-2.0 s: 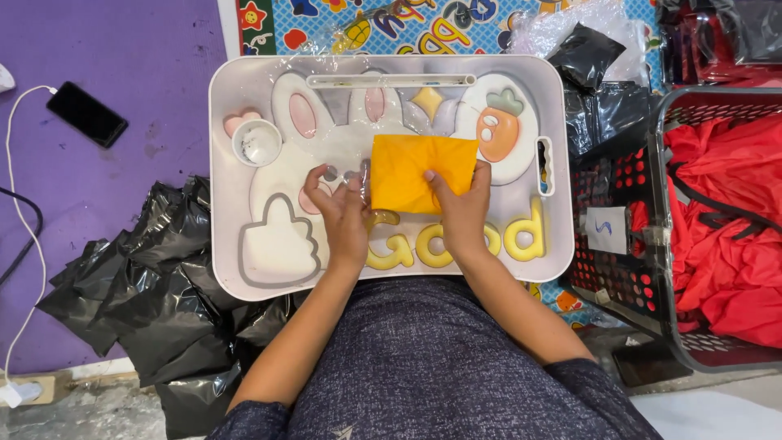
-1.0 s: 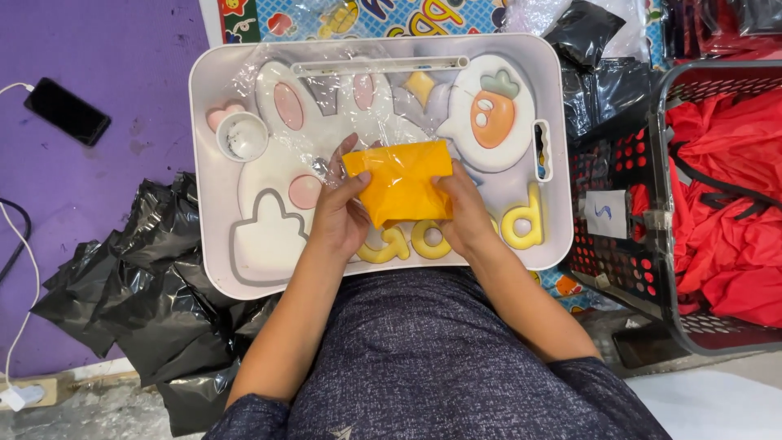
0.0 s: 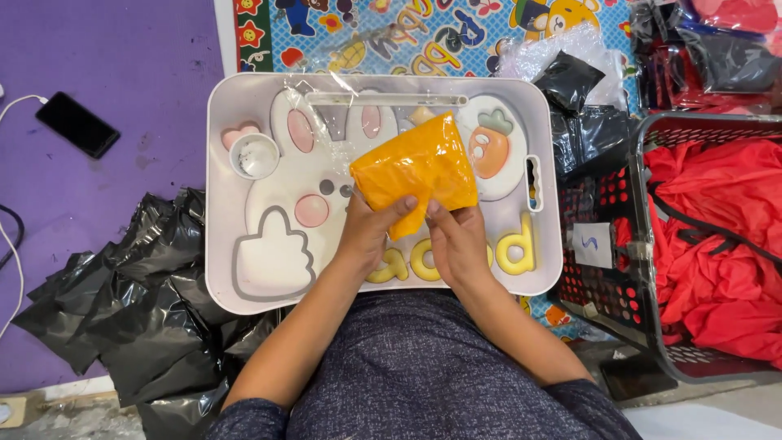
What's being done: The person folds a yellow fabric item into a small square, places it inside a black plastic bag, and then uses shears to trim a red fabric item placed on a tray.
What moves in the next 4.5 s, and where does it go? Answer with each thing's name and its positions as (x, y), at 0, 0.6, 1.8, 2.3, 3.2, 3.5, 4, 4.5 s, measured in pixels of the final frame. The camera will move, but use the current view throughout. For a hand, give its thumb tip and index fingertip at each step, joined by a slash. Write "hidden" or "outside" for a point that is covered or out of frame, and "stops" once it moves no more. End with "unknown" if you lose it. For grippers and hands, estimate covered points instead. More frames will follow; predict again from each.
folded yellow fabric: (414, 171) (423, 166) (431, 185) (366, 185) (387, 187) (405, 206) (412, 201) (409, 200)
clear plastic bag: (381, 122) (415, 147) (447, 194) (402, 200) (411, 151) (410, 165) (408, 156) (399, 150)
left hand: (425, 196)/(391, 159) (373, 162)/(362, 124) (360, 193)/(341, 137) (370, 198)/(363, 166) (383, 189)/(374, 179) (371, 271)/(378, 271) (414, 206)/(407, 166) (412, 208)/(404, 167)
right hand: (430, 193)/(445, 167) (445, 195)/(459, 174) (446, 211)/(460, 199) (449, 237)/(429, 212) (412, 200)/(427, 178) (427, 205)/(450, 175) (418, 220)/(424, 182) (414, 225)/(412, 182)

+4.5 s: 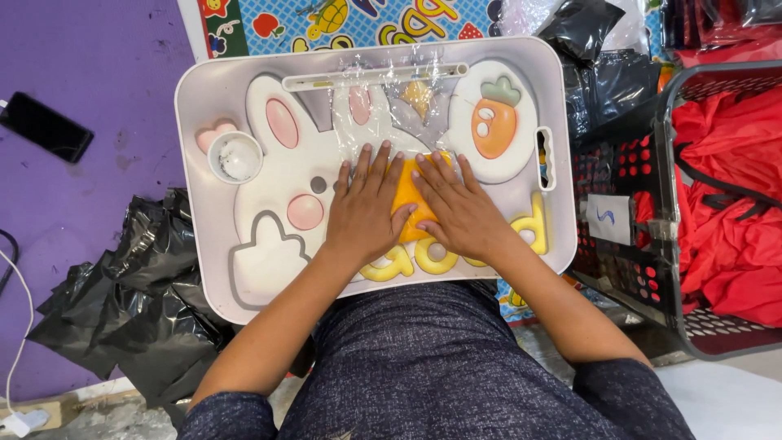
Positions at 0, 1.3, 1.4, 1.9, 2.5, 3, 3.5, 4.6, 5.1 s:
folded yellow fabric: (409, 196) (412, 204) (410, 207) (409, 215) (415, 228) (418, 190) (404, 167) (400, 168) (405, 171)
clear plastic bag: (393, 141) (403, 146) (403, 152) (400, 167) (402, 181) (407, 160) (404, 157) (400, 165) (405, 169)
left hand: (413, 205)/(401, 159) (412, 224)/(420, 172) (409, 237)/(413, 182) (403, 271)/(407, 200) (374, 240)/(398, 213) (378, 210)/(379, 188) (357, 162)/(353, 160) (342, 169)/(337, 162) (392, 173)/(384, 140)
right hand: (416, 223)/(411, 175) (407, 247)/(410, 185) (407, 248)/(408, 184) (417, 256)/(414, 196) (432, 257)/(420, 214) (454, 195)/(454, 188) (447, 173)/(450, 168) (447, 168)/(458, 170) (441, 185)/(456, 155)

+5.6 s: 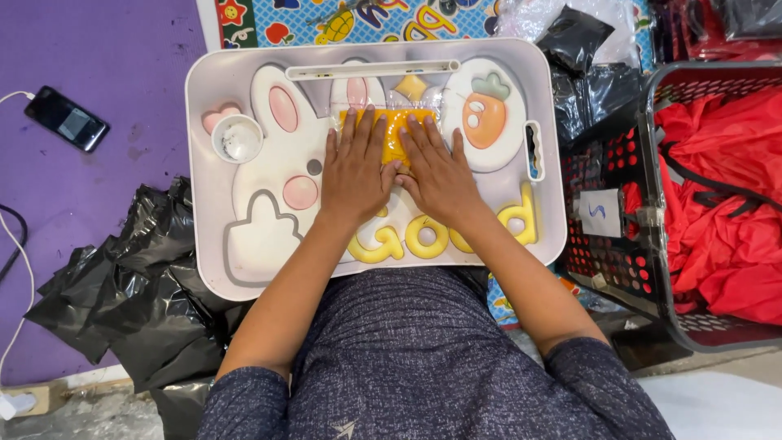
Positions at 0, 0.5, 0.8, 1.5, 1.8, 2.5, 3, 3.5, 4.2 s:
folded yellow fabric: (392, 142) (390, 141) (389, 139) (386, 143) (386, 144) (382, 149) (377, 145) (377, 146) (388, 144)
clear plastic bag: (392, 137) (391, 136) (389, 135) (386, 139) (386, 139) (380, 145) (374, 142) (375, 144) (389, 139)
left hand: (397, 162)/(385, 120) (396, 162)/(386, 123) (394, 161)/(384, 121) (394, 164)/(383, 125) (394, 164)/(383, 125) (341, 130)/(343, 93) unknown
right hand: (396, 176)/(401, 132) (395, 177)/(400, 127) (386, 170)/(389, 124) (386, 171)/(388, 127) (386, 171)/(387, 128) (385, 170)/(387, 127) (383, 167)/(383, 124) (383, 168)/(384, 125) (390, 172)/(390, 127)

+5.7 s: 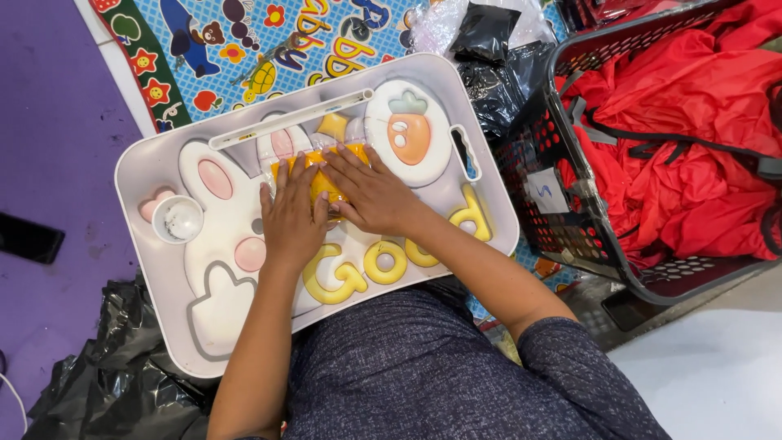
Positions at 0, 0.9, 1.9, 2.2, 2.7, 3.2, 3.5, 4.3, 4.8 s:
folded yellow fabric: (323, 181) (318, 180) (317, 166) (327, 150) (332, 122) (340, 116) (341, 115) (332, 113) (278, 98)
clear plastic bag: (321, 176) (316, 176) (316, 162) (327, 147) (333, 119) (340, 113) (341, 112) (333, 110) (278, 95)
black plastic mailer bag: hidden hidden hidden hidden hidden hidden hidden (503, 75) outside
left hand: (322, 192)/(314, 168) (323, 194)/(315, 166) (323, 197)/(327, 174) (335, 207)/(336, 173) (340, 207)/(335, 182) (336, 207)/(338, 179) (336, 207)/(339, 184) (334, 205)/(339, 184) (309, 199)/(312, 180)
right hand: (332, 205)/(320, 168) (332, 206)/(324, 168) (336, 201)/(328, 158) (460, 78)/(454, 67) (487, 102)/(488, 100) (491, 106)/(494, 106) (490, 109)/(495, 101) (510, 91)/(513, 80) outside

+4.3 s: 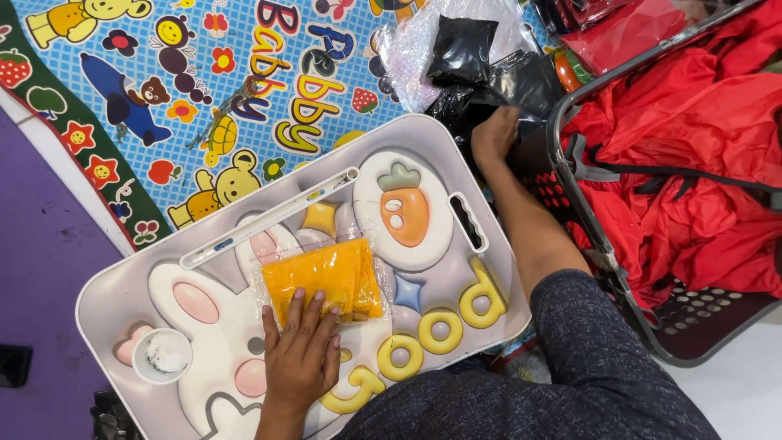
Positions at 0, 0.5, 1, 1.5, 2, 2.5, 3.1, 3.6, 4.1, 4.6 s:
folded yellow fabric: (323, 286) (263, 365) outside outside (260, 429) outside outside outside outside outside
clear plastic bag: (323, 284) (262, 364) outside outside (259, 432) outside outside outside outside outside
black plastic mailer bag: (486, 108) (443, 62) (185, 364) (193, 376) (167, 388) (166, 382) (194, 371) (204, 363) (210, 345) (213, 361)
left hand: (334, 336)/(336, 311) (308, 357)/(309, 340) (240, 372)/(178, 360) (223, 422)/(173, 425) outside (200, 424)/outside (238, 393)/(231, 407) (291, 397)/(277, 406) (281, 393)/(278, 385) (290, 394)/(284, 381)
right hand: (497, 124)/(498, 111) (489, 73)/(482, 61) (217, 383)/(236, 381) (262, 395)/(251, 354) (316, 311)/(318, 260) (346, 324)/(346, 271) (376, 392)/(376, 352) (347, 348)/(364, 313) (343, 338)/(369, 300) (354, 318)/(356, 299)

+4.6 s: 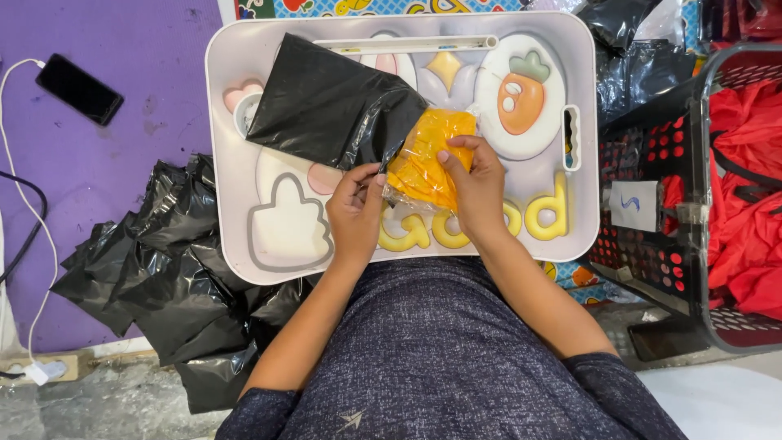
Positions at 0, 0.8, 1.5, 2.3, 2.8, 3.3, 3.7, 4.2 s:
folded yellow fabric: (430, 159) (451, 137) (457, 131) (460, 137) (477, 129) (443, 137) (454, 131) (465, 126)
clear plastic bag: (429, 164) (451, 141) (457, 135) (460, 139) (477, 132) (443, 140) (455, 134) (466, 130)
black plastic mailer bag: (336, 108) (352, 106) (359, 96) (358, 82) (393, 80) (358, 70) (384, 69) (398, 43)
left hand: (378, 175)/(376, 165) (404, 180)/(401, 171) (403, 143)/(392, 134) (417, 143)/(408, 121) (408, 136)/(401, 115) (405, 130)/(398, 107) (396, 125)/(410, 109) (394, 117)/(413, 116)
right hand: (450, 152)/(458, 139) (415, 156)/(459, 131) (447, 141)/(467, 117) (433, 140)/(449, 116) (442, 131)/(459, 109) (431, 138)/(437, 116) (440, 125)/(448, 105) (449, 117)/(456, 96)

